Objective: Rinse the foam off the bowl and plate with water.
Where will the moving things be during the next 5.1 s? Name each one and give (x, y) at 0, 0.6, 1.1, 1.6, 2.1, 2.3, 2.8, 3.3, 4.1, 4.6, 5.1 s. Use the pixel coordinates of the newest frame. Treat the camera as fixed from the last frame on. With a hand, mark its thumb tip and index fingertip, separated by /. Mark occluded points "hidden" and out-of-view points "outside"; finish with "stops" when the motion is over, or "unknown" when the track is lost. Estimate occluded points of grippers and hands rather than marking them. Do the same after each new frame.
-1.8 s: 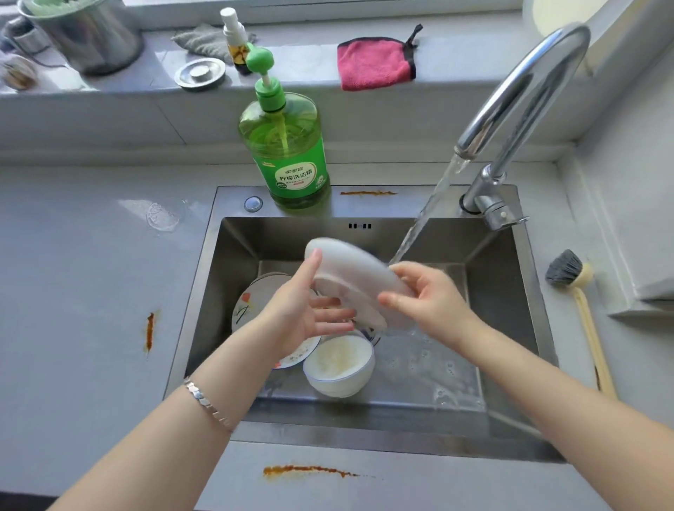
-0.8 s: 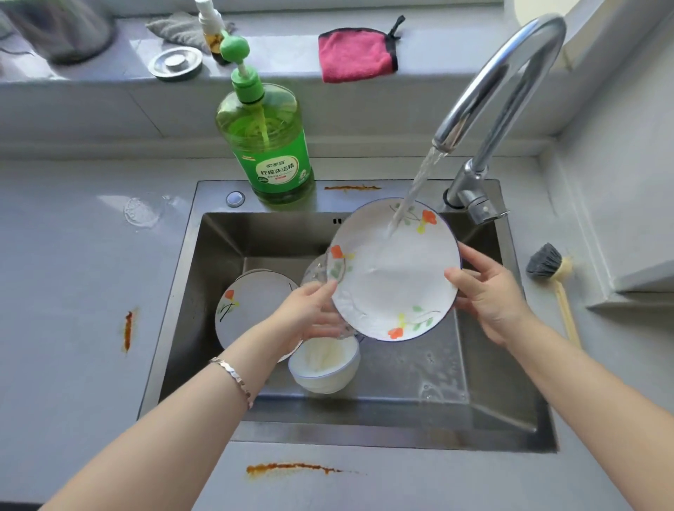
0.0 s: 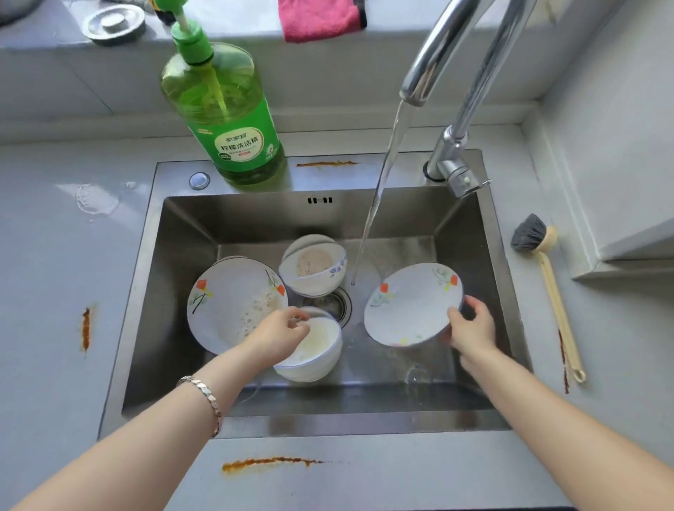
white plate with orange flowers: (413, 305) (403, 300) (395, 309) stops
blue-rimmed plate with orange flowers: (236, 305) (236, 305) (236, 305) (228, 307) (252, 271) (270, 253) (343, 251) (352, 223) (312, 238) (283, 268) (338, 256)
left hand: (306, 323)/(311, 316) (301, 321)/(303, 314) (234, 340)/(240, 332) (193, 345)/(202, 335) (195, 294)/(186, 263) (192, 268)/(208, 250) (273, 242)/(287, 233) (283, 241)/(286, 217) (254, 270)/(243, 227) (224, 278)/(230, 247) (279, 231)/(280, 217)
right hand: (449, 311)/(458, 295) (429, 332)/(441, 321) (302, 313)/(309, 306) (283, 311)/(282, 307) (314, 268)/(308, 254) (347, 253)/(340, 233) (408, 273)/(389, 265) (417, 240)/(406, 217) (381, 256)/(367, 235) (291, 348)/(292, 289) (354, 250)/(353, 248)

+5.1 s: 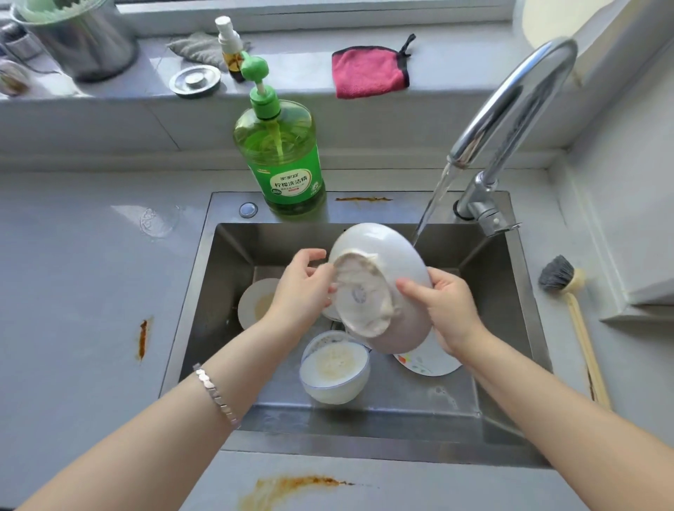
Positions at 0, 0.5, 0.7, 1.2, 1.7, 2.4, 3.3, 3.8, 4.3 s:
blue-rimmed plate with orange flowers: (379, 288) (419, 261) (402, 265) (370, 260) (431, 278) (411, 252) (402, 262) (427, 324) (443, 330)
left hand: (327, 262)/(327, 249) (359, 255)/(364, 262) (357, 269)/(342, 260) (334, 268)/(315, 247) (393, 286)/(369, 255) (354, 251)/(351, 245) (341, 277)/(331, 244) (328, 333)/(330, 327) (321, 349)/(325, 345)
right hand: (394, 282)/(393, 281) (461, 255)/(444, 246) (438, 258)/(434, 250) (402, 273)/(411, 257) (463, 301)/(473, 282) (431, 276)/(451, 240) (453, 281)/(441, 254) (445, 296)/(433, 265) (473, 341)/(481, 322)

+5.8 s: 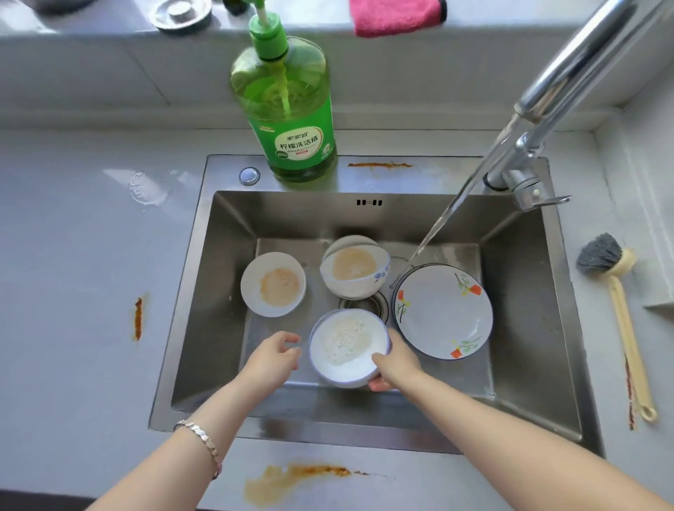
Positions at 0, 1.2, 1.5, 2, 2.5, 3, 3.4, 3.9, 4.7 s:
white bowl with blue rim: (349, 347) (385, 242) (326, 241) (365, 256) (406, 223) (384, 235) (397, 256) (384, 265) (473, 234)
left hand: (296, 350)/(299, 339) (354, 247)/(349, 212) (318, 245)/(297, 186) (345, 242)/(329, 202) (369, 217)/(368, 180) (353, 242)/(343, 211) (355, 243)/(376, 228) (354, 218)/(353, 246) (460, 180)/(452, 161)
right hand: (381, 359)/(372, 335) (378, 298)/(378, 270) (394, 309)/(382, 285) (372, 330)/(353, 258) (397, 292)/(365, 258) (404, 305)/(367, 300) (434, 248)/(390, 234) (395, 288)/(398, 293) (481, 219)/(481, 230)

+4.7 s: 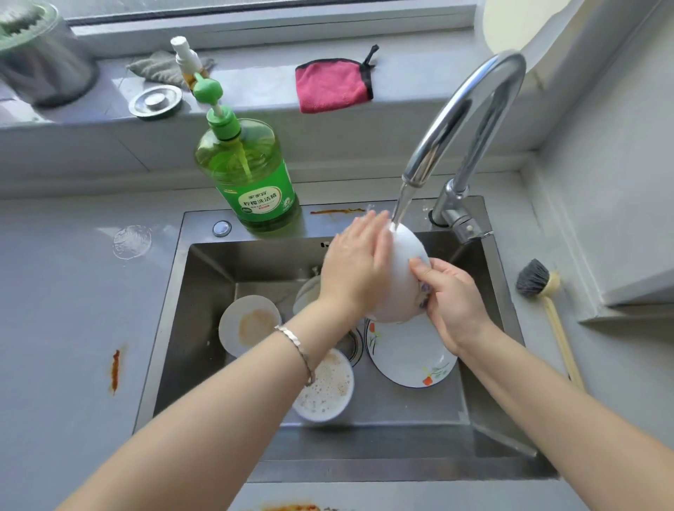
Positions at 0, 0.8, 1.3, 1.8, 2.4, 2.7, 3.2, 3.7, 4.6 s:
white bowl with blue rim: (398, 272) (384, 233) (395, 251) (381, 263) (394, 299) (360, 378) (420, 355) (416, 337) (411, 350)
white bowl with blue rim: (324, 386) (324, 386) (324, 386) (324, 386) (324, 386) (324, 386) (324, 386) (324, 386) (299, 379)
left hand: (385, 228)/(384, 210) (355, 238)/(334, 229) (365, 226)/(375, 238) (338, 246)/(350, 239) (277, 331)/(288, 337) (261, 387)/(268, 392) (286, 386)/(289, 390) (285, 389)/(290, 387) (252, 390)/(258, 385)
right hand: (408, 258)/(405, 268) (415, 227)/(408, 232) (402, 258)/(402, 270) (429, 291)/(401, 267) (424, 298)/(426, 273) (369, 385)/(367, 329) (438, 350)/(450, 341) (439, 359)/(436, 347) (344, 386)/(340, 366)

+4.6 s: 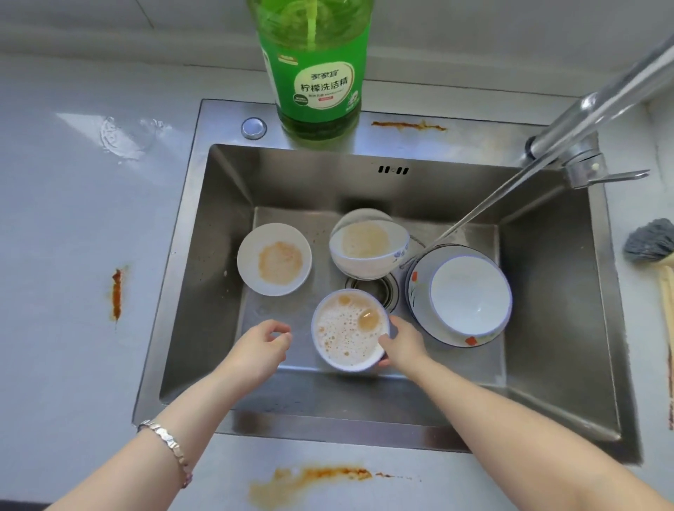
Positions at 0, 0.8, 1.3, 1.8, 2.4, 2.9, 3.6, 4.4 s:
white bowl with blue rim: (351, 330) (544, 427) (623, 216) (649, 201) outside (603, 223) (501, 245) outside
left hand: (287, 334)/(291, 329) (337, 314)/(343, 250) (420, 190)/(427, 180) (458, 157)/(464, 159) (444, 153)/(456, 167) (401, 224)/(412, 182) (355, 188)/(344, 204) (503, 220)/(485, 173)
right hand: (384, 338)/(378, 316) (463, 296)/(476, 235) (530, 243)/(533, 195) (525, 291)/(468, 237) (491, 291)/(446, 277) (477, 306)/(437, 304) (409, 297)/(396, 274) (555, 196)/(551, 191)

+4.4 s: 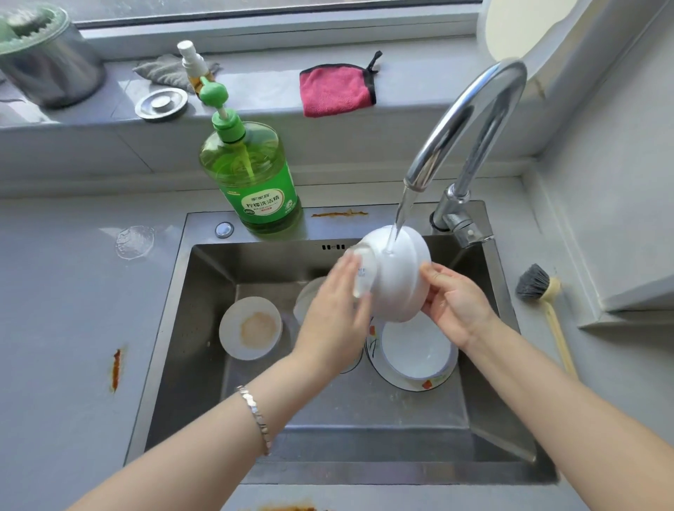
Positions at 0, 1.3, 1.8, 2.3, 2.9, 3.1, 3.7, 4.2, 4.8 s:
white bowl with blue rim: (392, 273) (375, 287) (399, 283) (375, 345) (440, 340) (429, 336) (415, 342) (418, 336) (418, 336)
white bowl with blue rim: (310, 302) (310, 302) (310, 302) (310, 302) (310, 302) (310, 302) (310, 302) (313, 302) (278, 329)
left hand: (368, 286)/(361, 254) (352, 285)/(350, 273) (337, 268)/(351, 271) (277, 373)/(283, 372) (301, 388)/(305, 389) (306, 384)/(310, 386) (298, 372)/(301, 369) (275, 356)/(280, 354) (270, 339)/(263, 324)
right hand: (417, 263)/(409, 261) (375, 327)/(369, 310) (429, 304)/(433, 268) (379, 349)/(377, 300) (466, 346)/(475, 342) (457, 347)/(459, 346) (415, 349)/(424, 337) (330, 314)/(347, 310) (319, 346)/(318, 329)

